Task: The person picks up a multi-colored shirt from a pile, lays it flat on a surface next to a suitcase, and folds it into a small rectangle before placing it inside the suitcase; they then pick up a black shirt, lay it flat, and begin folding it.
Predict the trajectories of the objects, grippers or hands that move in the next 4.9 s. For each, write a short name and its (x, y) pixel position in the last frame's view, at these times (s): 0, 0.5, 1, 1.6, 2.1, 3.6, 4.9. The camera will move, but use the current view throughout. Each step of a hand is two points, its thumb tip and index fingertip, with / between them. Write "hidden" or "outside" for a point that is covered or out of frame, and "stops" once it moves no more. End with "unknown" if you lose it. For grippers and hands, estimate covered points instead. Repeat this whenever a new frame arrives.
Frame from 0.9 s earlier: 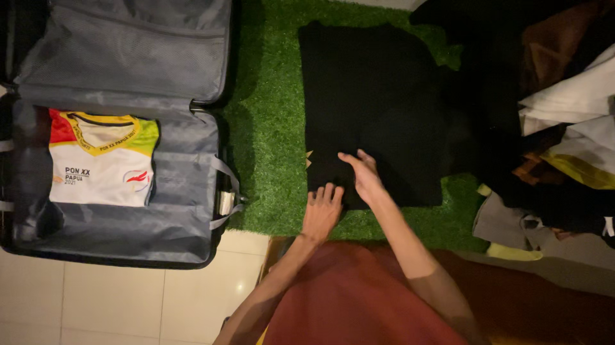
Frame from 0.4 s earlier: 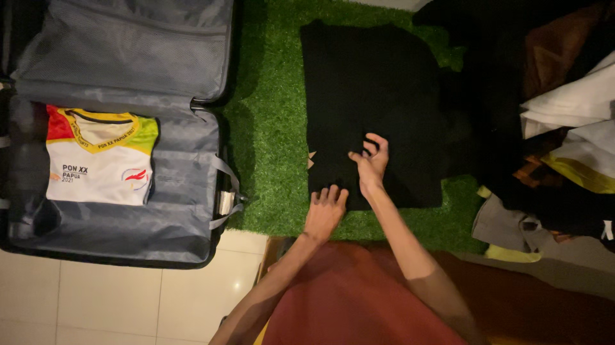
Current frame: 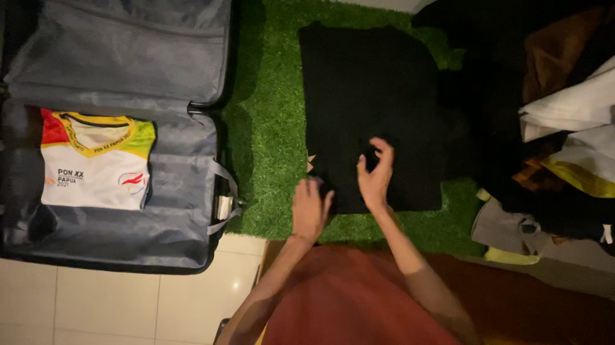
black shirt: (371, 120) (376, 120) (381, 117) (381, 116) (377, 116) (369, 111) (317, 106)
left hand: (333, 194)/(320, 184) (313, 185)/(300, 166) (328, 84)/(323, 55) (389, 106)/(382, 90) (387, 107)/(391, 93) (321, 136)/(308, 127) (265, 190)/(256, 186)
right hand: (359, 159)/(370, 143) (320, 197)/(321, 165) (314, 199)/(305, 170) (412, 89)/(414, 76) (410, 83)/(417, 79) (335, 60)/(330, 43) (264, 18)/(259, 8)

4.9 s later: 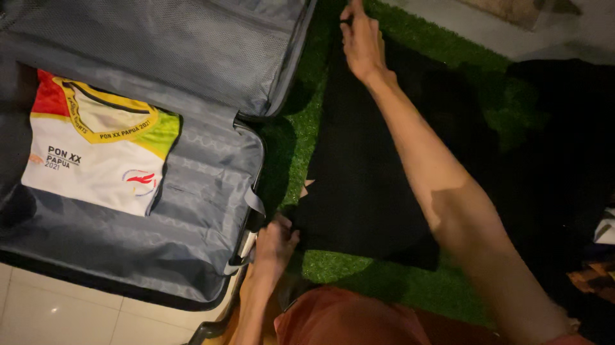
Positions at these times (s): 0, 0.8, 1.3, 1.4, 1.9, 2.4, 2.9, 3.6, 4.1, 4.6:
black shirt: (384, 158) (391, 160) (412, 172) (409, 173) (408, 173) (401, 166) (419, 171) (411, 168) (412, 180) (382, 174)
left hand: (296, 233)/(286, 226) (353, 157)/(334, 126) (387, 178)/(381, 150) (410, 189)/(411, 164) (460, 129)/(470, 114) (450, 71)/(461, 53) (516, 168)/(514, 162) (453, 259)/(442, 248) (417, 264)/(418, 251) (358, 222)/(349, 211)
right hand: (347, 26)/(346, 13) (397, 156)/(398, 143) (518, 167)/(529, 158) (516, 153)/(534, 144) (517, 120)/(516, 120) (512, 134)/(521, 113) (507, 154)/(516, 141) (561, 159)/(571, 150) (458, 118)/(465, 108) (393, 181)/(395, 166)

